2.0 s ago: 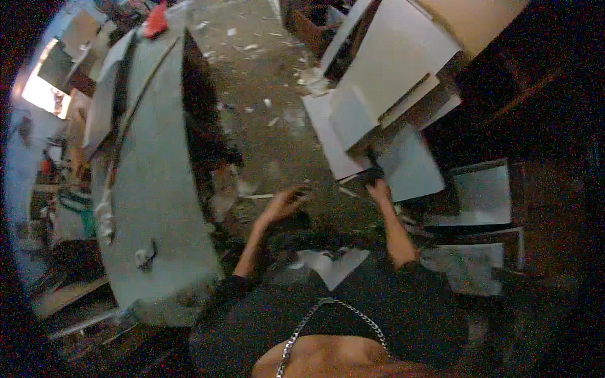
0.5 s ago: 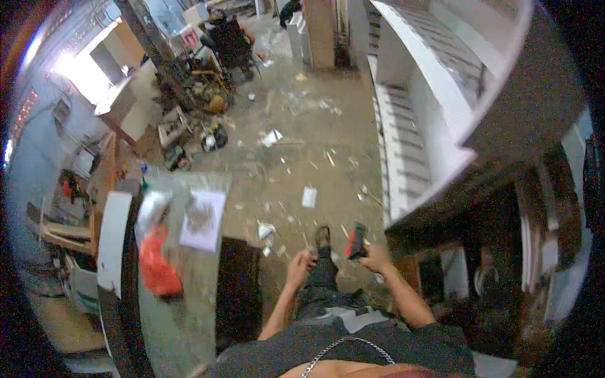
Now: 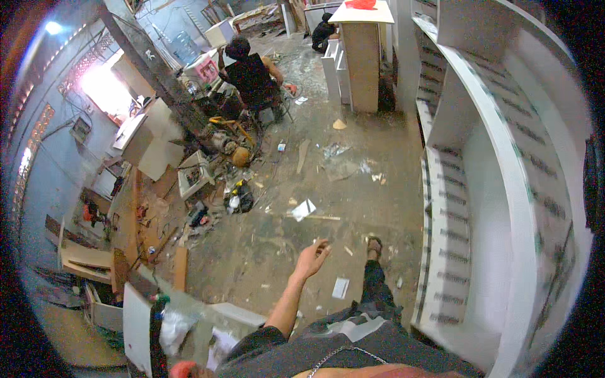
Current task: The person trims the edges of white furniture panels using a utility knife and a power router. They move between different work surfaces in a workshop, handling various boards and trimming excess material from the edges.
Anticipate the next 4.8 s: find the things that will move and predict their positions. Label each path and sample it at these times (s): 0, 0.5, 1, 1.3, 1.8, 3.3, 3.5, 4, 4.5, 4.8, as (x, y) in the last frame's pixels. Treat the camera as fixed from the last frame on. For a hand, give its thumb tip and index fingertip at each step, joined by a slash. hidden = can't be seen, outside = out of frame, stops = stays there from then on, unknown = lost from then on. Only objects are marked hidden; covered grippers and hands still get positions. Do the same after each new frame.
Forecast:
black and red laminate cutter: (406, 256) (405, 134) (329, 64) (309, 42) (313, 22) hidden hidden (278, 11) (265, 15) (255, 17)
left hand: (326, 246)/(324, 239) (299, 195)/(300, 200) (285, 99)/(285, 102) (295, 59)/(295, 62) (282, 54)/(282, 56) (270, 26)/(270, 27) (267, 20)/(267, 21) (251, 16)/(251, 17) (229, 13)/(226, 12) (227, 14)/(225, 14)
right hand: (402, 304)/(406, 305) (401, 139)/(405, 139) (330, 65)/(331, 66) (309, 42)/(311, 45) (312, 23)/(313, 23) (295, 14)/(296, 14) (293, 16)/(294, 17) (278, 11)/(279, 12) (264, 15)/(264, 16) (257, 16)/(258, 17)

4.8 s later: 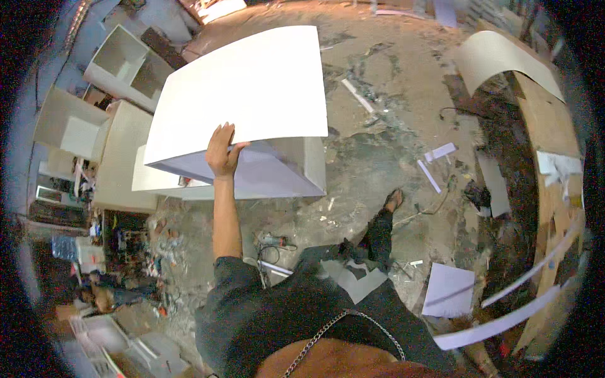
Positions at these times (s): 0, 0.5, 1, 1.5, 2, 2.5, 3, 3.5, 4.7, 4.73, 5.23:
black and red laminate cutter: (430, 248) (472, 131) (444, 166) (410, 96) (321, 14) (287, 29) (283, 29) (268, 38) (286, 33) (284, 34) (281, 28)
left hand: (250, 141)/(231, 127) (313, 47)/(269, 44) (340, 25)/outside (332, 29)/outside (336, 52)/(343, 29) (328, 61)/(327, 49) (272, 24)/(279, 29) (269, 28)/(278, 30) (286, 34)/(291, 28) (284, 37)/(289, 30) (278, 31)/(277, 24)
right hand: (425, 264)/(423, 262) (474, 127)/(471, 127) (447, 163)/(446, 166) (412, 98)/(408, 102) (321, 9)/(326, 23) (290, 23)/(302, 34) (284, 25)/(298, 35) (275, 32)/(287, 38) (281, 30)/(299, 34) (278, 32)/(297, 36) (275, 28)/(294, 32)

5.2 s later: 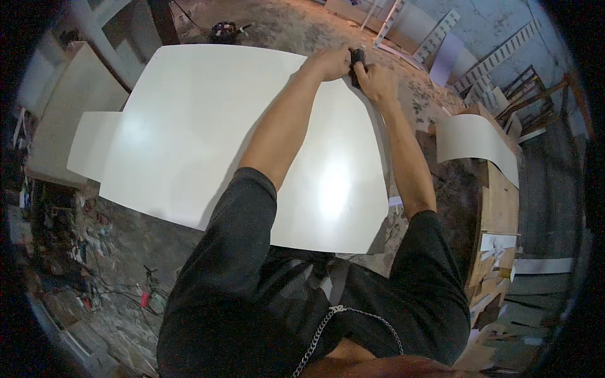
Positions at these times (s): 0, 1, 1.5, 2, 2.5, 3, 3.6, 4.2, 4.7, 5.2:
black and red laminate cutter: (357, 67) (358, 73) (357, 91) (359, 124) (352, 149) (361, 158) (360, 202) (369, 231) (412, 269) (438, 271)
white laminate strip with dark back: hidden hidden (376, 97) (376, 97) (376, 97) (376, 97) (395, 143) (431, 161) (510, 255) (474, 287)
left hand: (348, 65)/(347, 52) (350, 67)/(358, 56) (356, 73)/(349, 65) (357, 82)/(351, 74) (358, 75)/(349, 64) (376, 79)/(372, 70) (377, 73)/(377, 69) (385, 69)/(377, 69) (441, 65)/(436, 68) (443, 219)/(435, 234)
right hand: (355, 65)/(366, 79) (356, 71)/(367, 82) (357, 89)/(366, 105) (358, 127)/(366, 141) (353, 150)/(360, 167) (361, 159)/(368, 177) (355, 216)/(366, 228) (367, 244)/(376, 248) (421, 282)/(418, 269) (450, 272)/(436, 267)

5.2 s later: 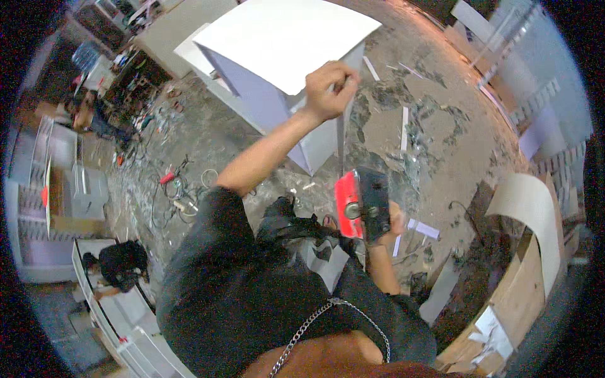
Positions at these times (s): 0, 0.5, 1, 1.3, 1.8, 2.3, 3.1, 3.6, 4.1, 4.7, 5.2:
black and red laminate cutter: (363, 204) (290, 170) (170, 127) (237, 71) (364, 54) hidden hidden hidden (202, 65) (195, 106) hidden
white laminate strip with dark back: (341, 142) (201, 195) (139, 120) (199, 39) (334, 23) (344, 31) hidden hidden (309, 16) hidden hidden
left hand: (352, 79)/(340, 91) (189, 143)/(189, 156) (124, 165)/(124, 170) (160, 164)/(163, 166) (179, 125)/(180, 134) (175, 114)/(174, 122) (236, 120)/(239, 123) (243, 105)/(244, 109) (236, 67)/(239, 72) (231, 102)/(236, 109) (206, 126)/(204, 135)
right hand: (378, 216)/(366, 204) (270, 203)/(288, 177) (165, 138)/(173, 133) (226, 71)/(237, 72) (350, 53)/(361, 59) (362, 58)/(375, 56) (266, 73)/(266, 73) (246, 62)/(246, 64) (206, 60)/(205, 65) (201, 93)/(198, 96) (204, 122)/(210, 129)

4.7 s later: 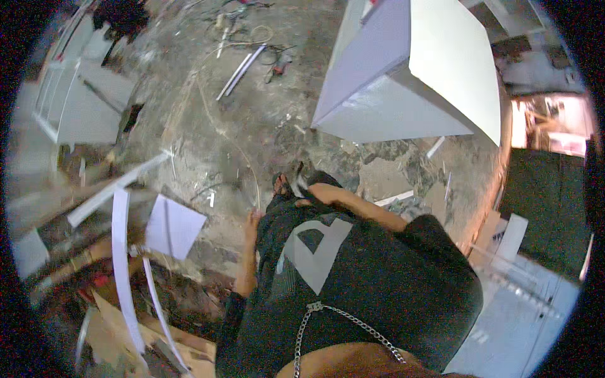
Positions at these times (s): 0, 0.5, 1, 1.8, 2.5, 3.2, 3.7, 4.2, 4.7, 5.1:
black and red corded trim router: (279, 67) (279, 67) (279, 67) (291, 74) (299, 23) outside outside outside outside outside
left hand: (260, 216)/(258, 211) (221, 161)/(218, 148) (203, 105)/(204, 97) (254, 60)/(255, 60) (281, 30)/(306, 23) outside (337, 4)/(378, 3) outside outside outside
right hand: (302, 206)/(313, 200) (242, 166)/(238, 163) (261, 102)/(252, 101) (282, 83)/(293, 92) (283, 46)/(305, 52) (303, 1)/(333, 13) (335, 6)/(345, 24) outside outside outside

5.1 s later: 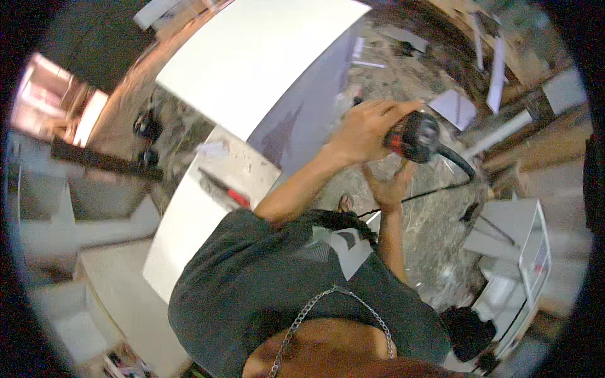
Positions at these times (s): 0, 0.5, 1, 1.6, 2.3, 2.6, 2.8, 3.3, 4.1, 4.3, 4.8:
black and red corded trim router: (406, 135) (420, 121) (375, 112) (381, 125) (399, 136) (396, 123) (401, 98) (395, 91) (391, 83) (380, 78) (381, 73)
left hand: (396, 142)/(416, 100) (398, 143)/(435, 71) (369, 116)/(396, 72) (393, 100)/(403, 78) (404, 193)/(418, 101) (399, 167)/(404, 77) (399, 138)/(405, 54) (300, 35)/(283, 8) (296, 38)/(295, 31) unknown
right hand: (366, 164)/(401, 141) (360, 116)/(393, 96) (347, 126)/(383, 106) (355, 137)/(387, 116) (355, 148)/(403, 128) (350, 139)/(402, 127) (356, 115)/(398, 105) (355, 92)/(388, 85) (348, 87)/(385, 74) (345, 81)/(373, 71) (346, 77)/(382, 64)

